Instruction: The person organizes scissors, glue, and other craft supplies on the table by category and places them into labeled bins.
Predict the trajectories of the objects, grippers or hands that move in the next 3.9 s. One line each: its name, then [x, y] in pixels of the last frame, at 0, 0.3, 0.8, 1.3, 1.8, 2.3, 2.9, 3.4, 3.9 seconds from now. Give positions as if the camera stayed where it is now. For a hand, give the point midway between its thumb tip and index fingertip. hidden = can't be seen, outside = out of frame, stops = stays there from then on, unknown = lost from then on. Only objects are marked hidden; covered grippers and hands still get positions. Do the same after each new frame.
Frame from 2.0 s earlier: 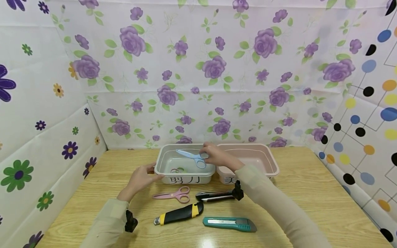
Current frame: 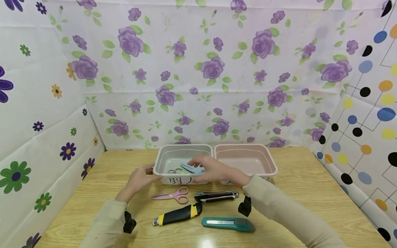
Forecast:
right hand: [188, 171] [183, 182] [179, 194] [179, 194] [179, 193] [180, 196] [179, 198] [182, 200] [185, 199]

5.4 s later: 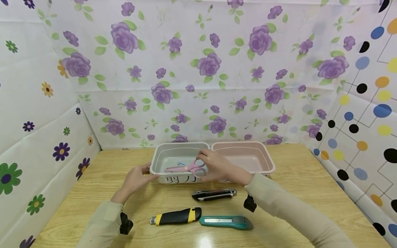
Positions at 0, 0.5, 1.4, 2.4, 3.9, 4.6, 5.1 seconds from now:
pink scissors: [189, 168] [192, 162] [192, 160] [191, 163] stops
right hand: [196, 168] [198, 162] [196, 159] [193, 161] [213, 161] [240, 167] [264, 177]

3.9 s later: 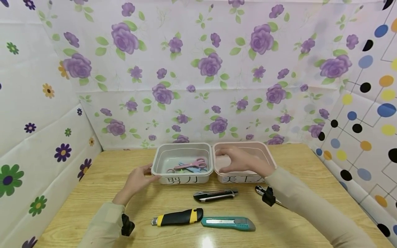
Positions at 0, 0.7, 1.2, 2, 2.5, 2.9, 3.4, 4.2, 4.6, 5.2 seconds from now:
right hand: [214, 162] [242, 168] [266, 178] [283, 193] [283, 200] [283, 202] [282, 204] [277, 201] [271, 200] [271, 199]

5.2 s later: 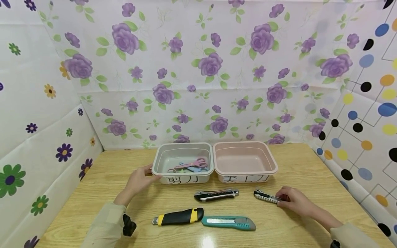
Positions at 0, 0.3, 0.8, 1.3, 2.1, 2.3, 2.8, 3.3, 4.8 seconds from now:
slim black and silver utility knife: [273, 198] [273, 195] [266, 186] [259, 170] [248, 156] [247, 155] [247, 153] [246, 156] [242, 164]
right hand: [271, 199] [273, 196] [266, 187] [258, 170] [248, 157] [247, 156] [247, 155] [246, 156] [243, 164]

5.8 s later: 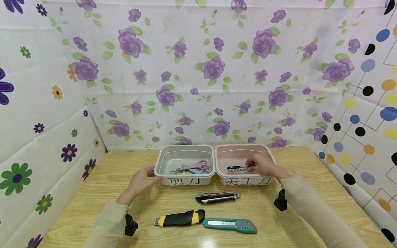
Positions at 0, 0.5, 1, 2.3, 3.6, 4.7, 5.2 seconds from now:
teal utility knife: [230, 225] [230, 225] [230, 225] [230, 225] [230, 225] [232, 218] [235, 203]
right hand: [243, 167] [243, 164] [244, 161] [237, 195] [230, 224] [233, 215] [235, 201]

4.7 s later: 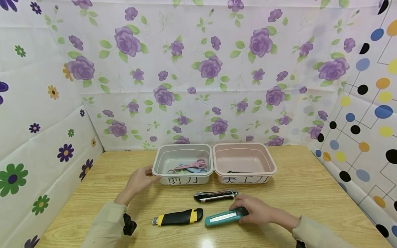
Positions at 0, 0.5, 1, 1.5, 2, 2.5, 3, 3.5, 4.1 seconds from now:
teal utility knife: [230, 216] [233, 201] [237, 185] [239, 178] [242, 171] [246, 164] [249, 160] stops
right hand: [231, 213] [233, 200] [237, 183] [239, 178] [243, 171] [246, 163] [249, 158] stops

